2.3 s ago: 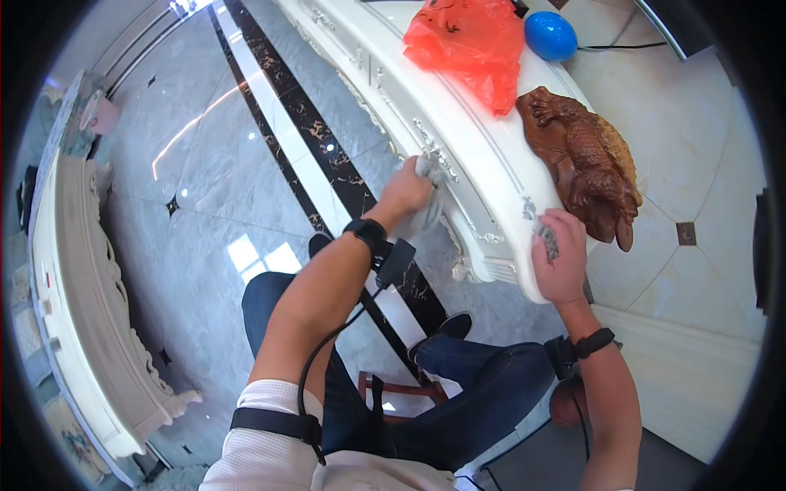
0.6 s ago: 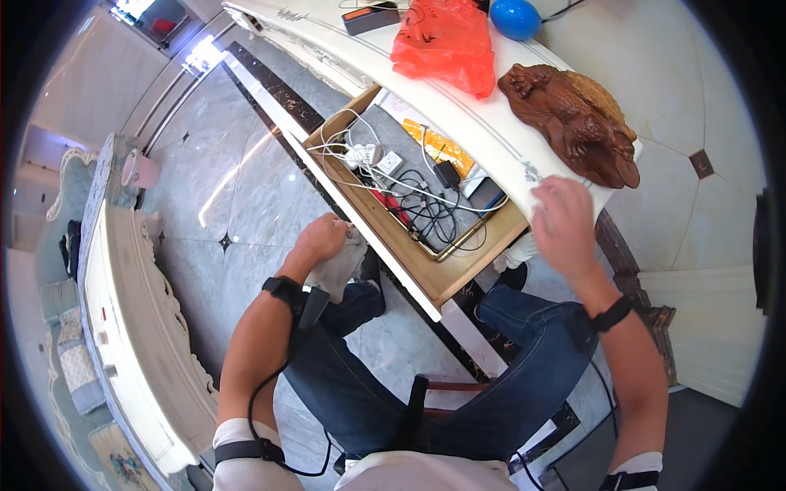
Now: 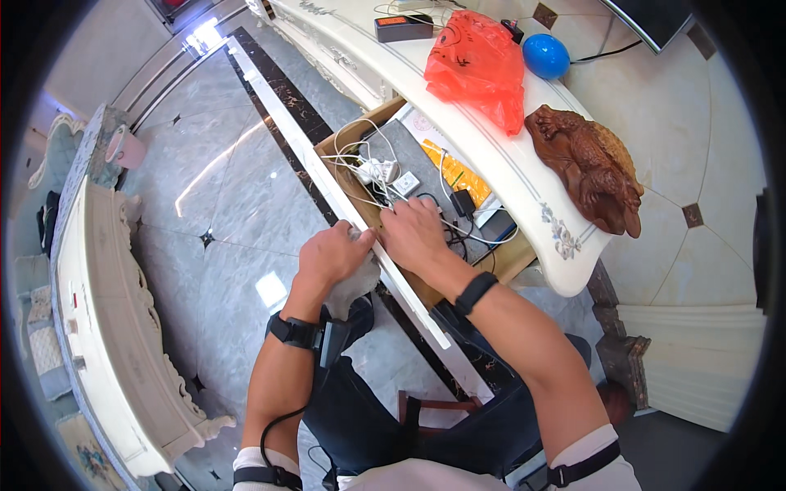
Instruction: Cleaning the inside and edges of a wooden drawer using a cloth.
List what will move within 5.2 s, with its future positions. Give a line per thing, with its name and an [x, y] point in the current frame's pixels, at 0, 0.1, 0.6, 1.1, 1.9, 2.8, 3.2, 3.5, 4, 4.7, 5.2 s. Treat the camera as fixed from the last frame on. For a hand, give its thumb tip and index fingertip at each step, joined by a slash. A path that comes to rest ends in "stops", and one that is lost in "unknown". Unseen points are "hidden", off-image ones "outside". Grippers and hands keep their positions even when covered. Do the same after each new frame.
gray cleaning cloth: [352, 276] [355, 276] [357, 277] [355, 281] [351, 282] [339, 287] [345, 285] [340, 288] [341, 286] [337, 307] [327, 307]
gold box of cables and chargers: [430, 187] [430, 187] [430, 187] [430, 187] [431, 201] [416, 203] [420, 200] [416, 202] [421, 205] [425, 219] [412, 183]
left hand: [373, 229]/[348, 238] [377, 229]/[349, 238] [377, 230]/[352, 238] [376, 231]/[349, 237] [371, 229]/[346, 235] [358, 238]/[333, 242] [364, 238]/[338, 242] [361, 238]/[335, 241] [363, 237]/[339, 243] [370, 296]/[359, 267] [349, 289]/[345, 273]
right hand: [386, 231]/[390, 223] [382, 221]/[386, 214] [399, 206]/[399, 205] [413, 207]/[423, 202] [473, 255]/[483, 252] [460, 253]/[459, 245] [461, 250]/[463, 252] [460, 251]/[461, 252] [475, 258]/[459, 251] [487, 292]/[457, 281] [507, 265]/[476, 245]

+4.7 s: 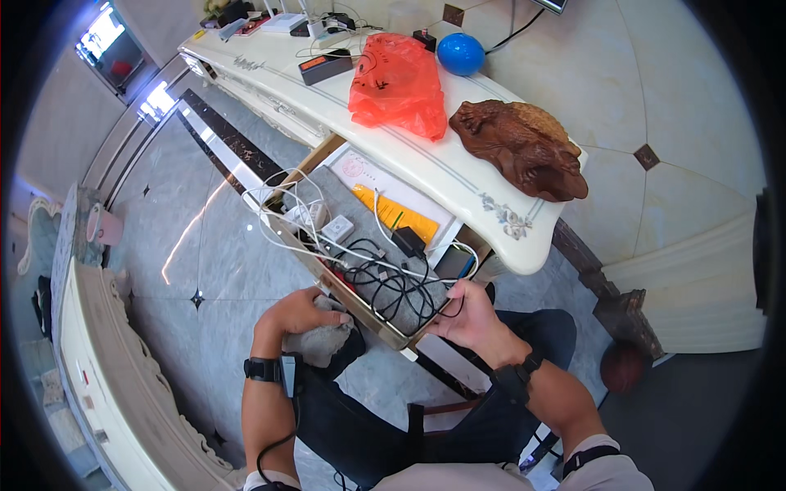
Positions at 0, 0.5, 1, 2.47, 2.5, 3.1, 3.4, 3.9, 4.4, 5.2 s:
gray cleaning cloth: [319, 338] [312, 339] [315, 329] [336, 294] [346, 287] [389, 236] [404, 232] [402, 246] [428, 257] [336, 216]
gold box of cables and chargers: [375, 239] [344, 214] [406, 108] [388, 107] [393, 108] [385, 99] [391, 96] [391, 103] stops
carved wooden toad statue: [521, 147] [521, 147] [521, 147] [521, 147] [521, 147] [521, 133] [528, 130] stops
left hand: [345, 321]/[332, 297] [326, 319]/[322, 305] [329, 280]/[316, 292] [336, 251]/[318, 243] [349, 240]/[326, 226] [402, 195]/[344, 163] [414, 186]/[358, 153] [406, 208]/[378, 184] [395, 278]/[387, 242] [316, 263]/[274, 242]
right hand: [450, 292]/[421, 289] [450, 263]/[419, 252] [471, 137]/[453, 140] [434, 147]/[431, 156] [438, 149]/[434, 158] [504, 170]/[522, 117] [520, 168]/[532, 111] [495, 186]/[514, 132] [452, 272]/[444, 230] [320, 237]/[318, 205]

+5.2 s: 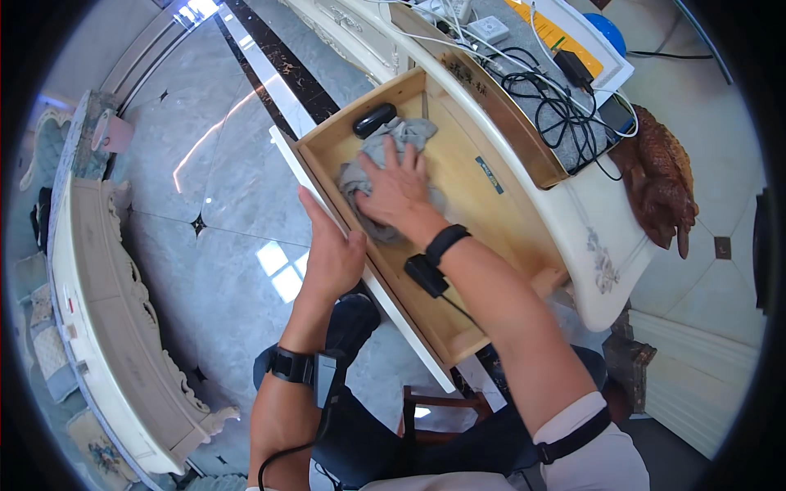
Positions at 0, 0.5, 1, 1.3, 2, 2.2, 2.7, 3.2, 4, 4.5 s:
gray cleaning cloth: [387, 172] [448, 259] [409, 189] [437, 257] [391, 184] [420, 225] [391, 205] [447, 256] [411, 257] [405, 287]
left hand: [353, 232]/[301, 192] [350, 221]/[297, 187] [361, 220]/[303, 182] [352, 224]/[296, 188] [354, 233]/[298, 195] [355, 228]/[300, 190] [353, 226]/[298, 186] [352, 218]/[298, 183] [342, 217]/[283, 182] [341, 216]/[290, 193]
right hand: [360, 193]/[367, 152] [444, 309]/[433, 270] [388, 222]/[378, 186] [443, 294]/[419, 278] [366, 208]/[341, 179] [404, 255]/[377, 230] [394, 235]/[366, 198] [438, 284]/[408, 270] [399, 234]/[381, 202] [404, 294]/[401, 273]

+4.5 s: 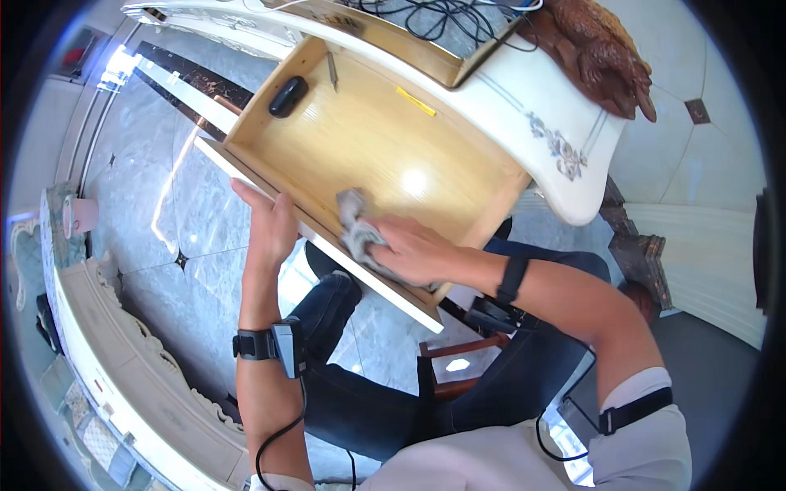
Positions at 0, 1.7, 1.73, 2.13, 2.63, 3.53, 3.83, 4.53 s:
gray cleaning cloth: [372, 239] [410, 227] [409, 224] [416, 213] [455, 180] [407, 200] [425, 168] [386, 146]
left hand: [286, 193]/[237, 192] [284, 190]/[241, 179] [284, 189]/[240, 178] [374, 209]/[352, 157] [442, 212]/[465, 178] [423, 238]/[448, 195] [454, 221]/[485, 180] [416, 160]/[411, 111]
right hand: [371, 247]/[364, 228] [407, 238]/[398, 218] [412, 226]/[399, 210] [432, 317]/[429, 280] [423, 331]/[409, 298] [421, 330]/[412, 302] stops

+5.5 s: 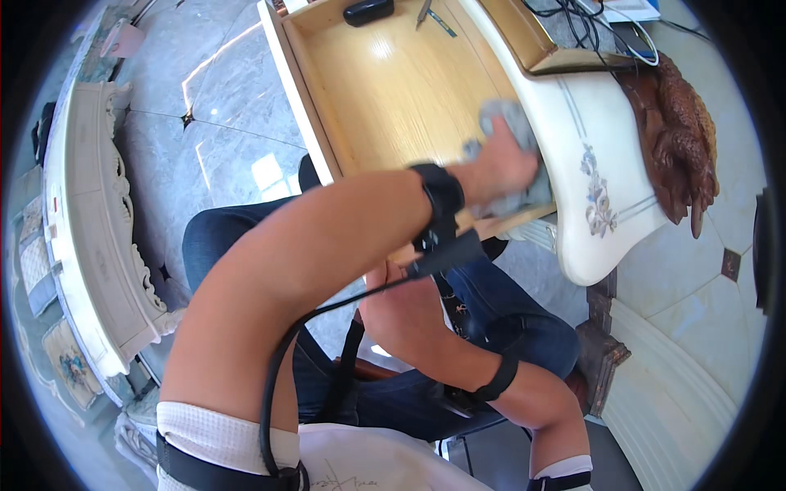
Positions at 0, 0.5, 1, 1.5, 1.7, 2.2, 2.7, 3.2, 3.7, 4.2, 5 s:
gray cleaning cloth: [506, 153] [460, 113] [468, 158] [475, 164] [450, 148] [409, 186] [407, 158] [407, 158] [407, 158] [407, 158] [355, 57]
small black oval case: [368, 11] [368, 11] [368, 11] [368, 11] [368, 11] [368, 11] [368, 11] [362, 11] [439, 41] [443, 34] [443, 34]
left hand: [540, 146]/[499, 120] [466, 101]/[456, 70] [470, 206]/[490, 195] [478, 166]/[481, 132] [472, 163]/[490, 135] [425, 212]/[452, 190] [332, 114]/[299, 61] [325, 94]/[281, 61] [331, 96]/[292, 59] [322, 84]/[293, 69] [334, 124]/[302, 93]
right hand: [370, 293]/[374, 261] [367, 295]/[373, 267] [362, 297]/[368, 265] [359, 287]/[368, 255] [356, 288]/[363, 260] [361, 299]/[371, 268] [423, 188]/[437, 157] [348, 28]/[392, 5] [449, 79]/[446, 42] [408, 109]/[415, 77] [372, 34]/[391, 20]

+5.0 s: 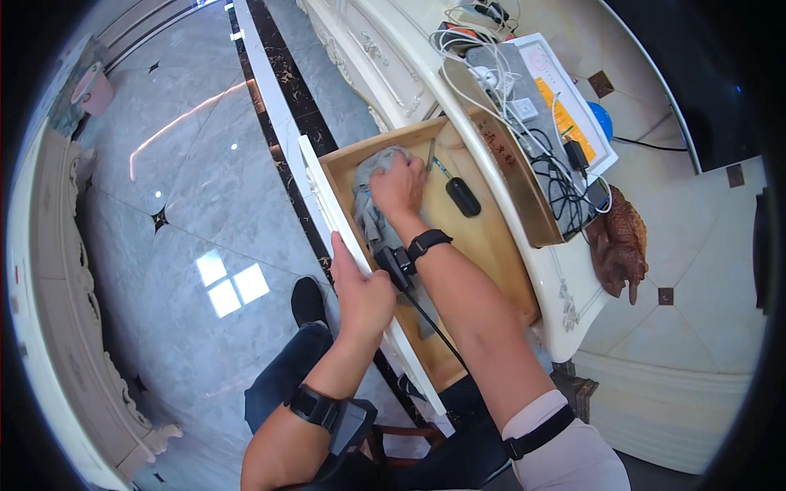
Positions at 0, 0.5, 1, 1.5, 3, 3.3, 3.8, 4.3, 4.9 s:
gray cleaning cloth: [381, 203] [400, 255] [381, 215] [402, 231] stops
left hand: [375, 274]/[334, 235] [372, 272]/[336, 228] [378, 275]/[339, 232] [367, 265]/[328, 216] stops
right hand: [385, 172]/[400, 157] [375, 243]/[350, 220] [370, 199]/[361, 173] [380, 206]/[381, 185] [465, 198]/[464, 187] [467, 203]/[465, 185] [464, 206]/[470, 185] [460, 220]/[473, 193] [455, 218]/[454, 192]

